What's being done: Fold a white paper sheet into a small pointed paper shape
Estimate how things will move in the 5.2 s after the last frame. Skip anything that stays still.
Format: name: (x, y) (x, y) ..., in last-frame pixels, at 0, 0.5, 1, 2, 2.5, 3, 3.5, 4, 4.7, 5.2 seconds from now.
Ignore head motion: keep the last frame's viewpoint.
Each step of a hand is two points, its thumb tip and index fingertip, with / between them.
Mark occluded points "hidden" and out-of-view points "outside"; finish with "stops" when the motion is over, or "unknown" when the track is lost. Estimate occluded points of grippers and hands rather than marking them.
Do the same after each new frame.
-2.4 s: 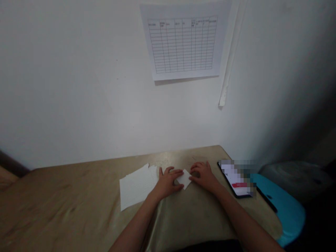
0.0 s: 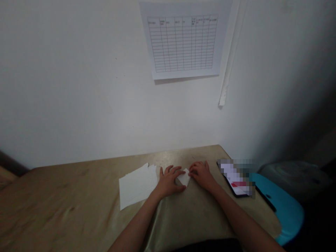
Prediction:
left hand: (184, 190)/(185, 173) (185, 187)/(185, 174) (186, 189)/(185, 174) (185, 189)/(188, 178) (186, 189)/(188, 179) (186, 189)/(188, 178) (186, 189)/(189, 175) (187, 189)/(188, 175) (185, 183)/(188, 175) unknown
right hand: (190, 172)/(189, 174) (189, 172)/(189, 173) (189, 172)/(190, 173) (189, 172)/(190, 174) (190, 173)/(190, 172) (187, 183)/(190, 172) (190, 176)/(190, 172) (193, 172)/(190, 172) (192, 173)/(190, 171) (190, 182)/(191, 173)

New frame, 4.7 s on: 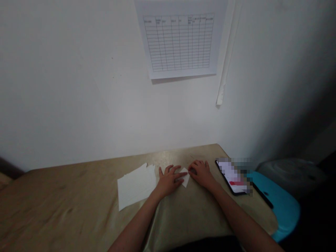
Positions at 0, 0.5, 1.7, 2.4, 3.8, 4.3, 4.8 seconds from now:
right hand: (190, 172)/(189, 171) (188, 181)/(189, 172) (187, 183)/(184, 177) (187, 185)/(185, 181) (188, 179)/(184, 179) stops

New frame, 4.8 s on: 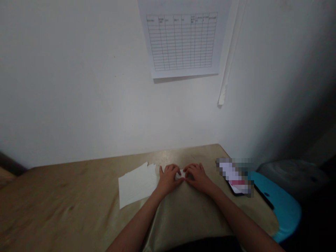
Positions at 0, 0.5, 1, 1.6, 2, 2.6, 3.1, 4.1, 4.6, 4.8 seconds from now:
left hand: (183, 180)/(181, 176) (178, 177)/(181, 175) (176, 177)/(181, 175) (176, 176)/(180, 172) (178, 174)/(179, 174) (180, 177)/(180, 174) (183, 183)/(180, 174) (185, 187)/(180, 173) (180, 177)/(180, 168) (180, 176)/(181, 168)
right hand: (186, 179)/(186, 178) (189, 181)/(186, 179) (193, 183)/(186, 179) (191, 185)/(184, 176) (190, 180)/(185, 176) (189, 173)/(187, 173) (187, 179)/(187, 173) (188, 181)/(187, 170) (189, 173)/(186, 170) (189, 173)/(185, 169)

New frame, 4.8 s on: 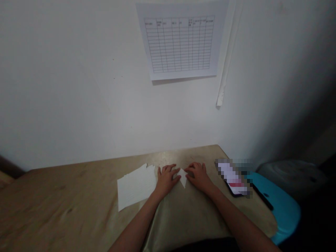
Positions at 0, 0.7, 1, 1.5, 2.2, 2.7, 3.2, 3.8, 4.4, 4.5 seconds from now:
left hand: (179, 177)/(181, 170) (179, 177)/(182, 168) (179, 177)/(182, 168) (179, 177)/(180, 172) (180, 178)/(181, 173) stops
right hand: (188, 175)/(184, 171) (187, 175)/(184, 170) (187, 174)/(185, 172) (185, 173)/(186, 173) (186, 173)/(185, 174) (188, 175)/(184, 177) (188, 176)/(183, 178) (188, 175)/(184, 174) stops

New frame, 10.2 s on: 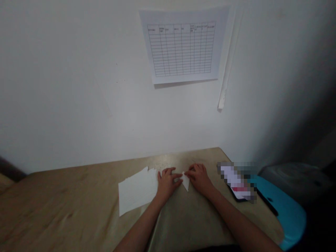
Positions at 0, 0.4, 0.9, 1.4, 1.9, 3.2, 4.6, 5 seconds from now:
left hand: (181, 181)/(182, 176) (181, 182)/(183, 176) (179, 180)/(180, 178) (179, 182)/(182, 175) (179, 182)/(182, 176) (184, 188)/(183, 186) (183, 185)/(184, 184) (185, 189)/(184, 184)
right hand: (188, 175)/(185, 174) (188, 179)/(184, 174) (188, 179)/(184, 174) (188, 178)/(185, 177) (192, 181)/(186, 180) (191, 185)/(186, 181) (189, 185)/(187, 186) (190, 184)/(188, 185)

